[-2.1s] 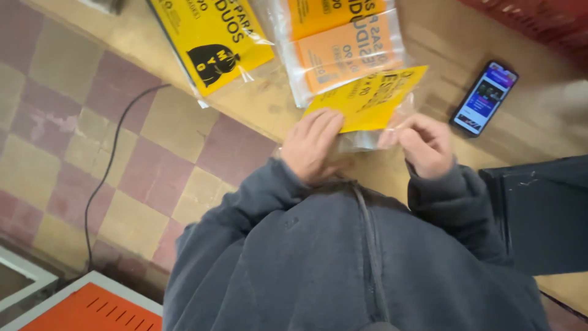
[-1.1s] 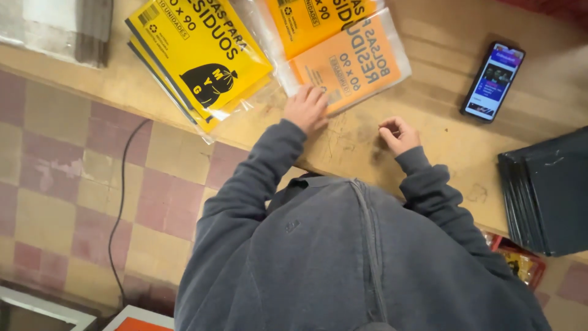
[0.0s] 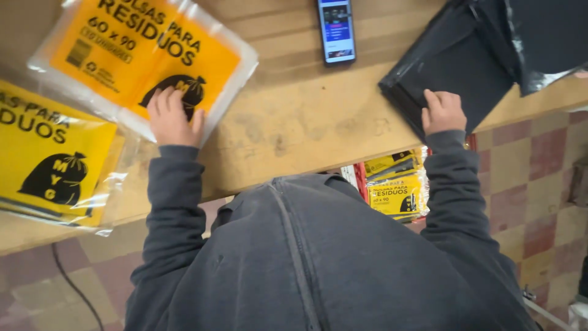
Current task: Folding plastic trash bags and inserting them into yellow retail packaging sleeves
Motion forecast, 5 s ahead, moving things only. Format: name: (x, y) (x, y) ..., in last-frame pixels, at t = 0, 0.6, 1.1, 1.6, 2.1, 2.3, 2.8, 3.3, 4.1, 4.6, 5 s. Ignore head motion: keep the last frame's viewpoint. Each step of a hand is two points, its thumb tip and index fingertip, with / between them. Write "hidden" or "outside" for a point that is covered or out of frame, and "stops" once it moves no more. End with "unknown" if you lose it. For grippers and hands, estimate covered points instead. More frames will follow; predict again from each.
folded black trash bags: (450, 78) (372, 85) (299, 122) (285, 141) (280, 117) (285, 109) (275, 114) (274, 113) (290, 117) (259, 128) (235, 147)
yellow printed packaging sleeve: (142, 55) (142, 55) (142, 55) (142, 55) (149, 87) (151, 77) (149, 76) (145, 83) (149, 84) (152, 80) (160, 78)
left hand: (202, 111)/(182, 93) (275, 118)/(264, 102) (255, 107)/(239, 94) (255, 99)/(260, 114) (190, 97)/(180, 95) (201, 91)/(185, 77) (202, 84)/(192, 77) (201, 92)/(206, 93) (212, 93)/(216, 98) (234, 94)/(214, 83) (207, 110)/(207, 101)
right hand: (425, 106)/(426, 91) (333, 128)/(322, 108) (286, 154)/(280, 126) (292, 120)/(293, 110) (308, 98)/(306, 94) (312, 94)/(309, 89) (305, 96)/(301, 86) (307, 96)/(303, 85) (328, 100)/(322, 91) (290, 106)/(288, 100) (255, 49)/(265, 42)

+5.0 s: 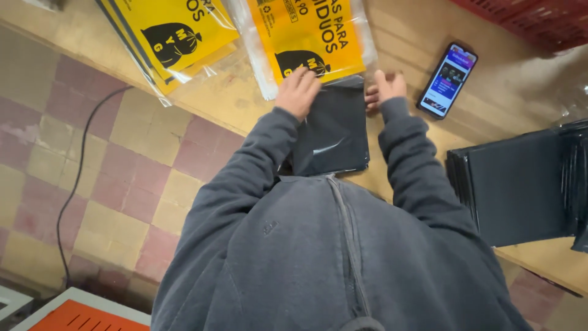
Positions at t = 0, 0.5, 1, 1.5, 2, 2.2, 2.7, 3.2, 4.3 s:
yellow printed packaging sleeve: (308, 39) (337, 104) (294, 36) outside (132, 0) stops
folded black trash bags: (513, 188) (513, 188) (513, 188) (513, 188) (513, 188) (513, 188) (505, 180) (513, 185) (402, 151)
yellow printed packaging sleeve: hidden hidden hidden (321, 24) (305, 15) (305, 15) outside (314, 19) (307, 41)
left hand: (311, 88)/(316, 82) (295, 158)/(298, 151) (242, 35)/(245, 3) (222, 35)/(217, 30) (286, 21)/outside (281, 18)/outside (292, 39)/(295, 5) (307, 81)/(311, 40) (284, 15)/(287, 7)
right hand: (374, 73)/(383, 74) (377, 152)/(378, 157) (419, 127)/(424, 114) (442, 121)/(450, 103) (449, 99)/(463, 82) (469, 155)/(491, 143) (461, 200)/(482, 188) (477, 202)/(478, 198) (376, 182)/(375, 164)

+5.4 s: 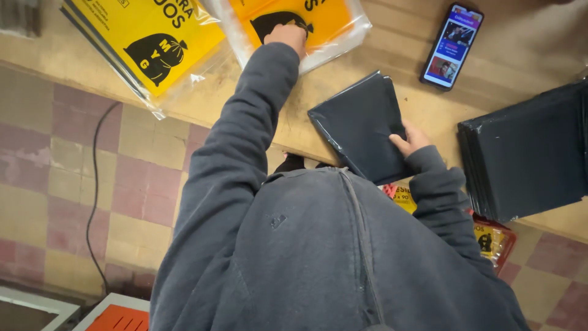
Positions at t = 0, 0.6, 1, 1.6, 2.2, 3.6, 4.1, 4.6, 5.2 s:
folded black trash bags: (363, 127) (353, 98) (359, 97) (315, 104) hidden hidden hidden hidden hidden
yellow printed packaging sleeve: (294, 20) (290, 20) (292, 17) (288, 14) (308, 84) (146, 48) stops
folded black trash bags: (526, 154) (526, 154) (526, 154) (526, 154) (526, 154) (526, 154) (540, 168) (462, 148) (380, 145)
yellow printed packaging sleeve: hidden hidden hidden hidden outside (308, 45) (305, 35) (304, 37) (302, 39)
left hand: (302, 44)/(301, 41) (294, 39)/(293, 42) (296, 42)/(297, 47) (301, 51)/(306, 49) (280, 158)/(283, 147) (289, 104)/(288, 93) (277, 8)/(277, 17) unknown
right hand: (391, 135)/(393, 119) (381, 108)/(384, 91) (384, 108)/(388, 95) (347, 69)/(355, 66) (363, 136)/(366, 144) (361, 95)/(369, 90) (496, 186)/(507, 177) (430, 160)/(426, 156) (402, 149)/(425, 143)

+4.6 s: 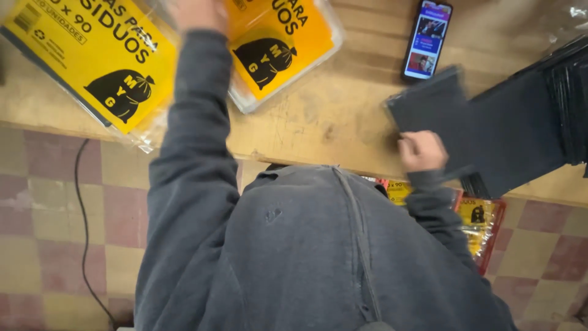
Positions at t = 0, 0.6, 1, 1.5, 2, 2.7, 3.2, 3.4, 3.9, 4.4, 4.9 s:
folded black trash bags: (432, 120) (358, 131) (361, 115) (351, 100) (349, 99) (333, 110) (332, 110) (335, 109) (307, 107) (296, 115) hidden
yellow printed packaging sleeve: (269, 35) (267, 38) (264, 35) (267, 32) (261, 26) (266, 30) (261, 38) (260, 39) (265, 34) (269, 35) (310, 84)
right hand: (406, 139)/(402, 135) (379, 134)/(400, 125) (399, 116)/(397, 102) (380, 106)/(380, 92) (378, 107)/(378, 96) (362, 117)/(362, 101) (361, 122)/(362, 107) (362, 120)/(364, 105) (333, 112)/(329, 96) (332, 59)/(335, 61) (355, 122)/(356, 121)

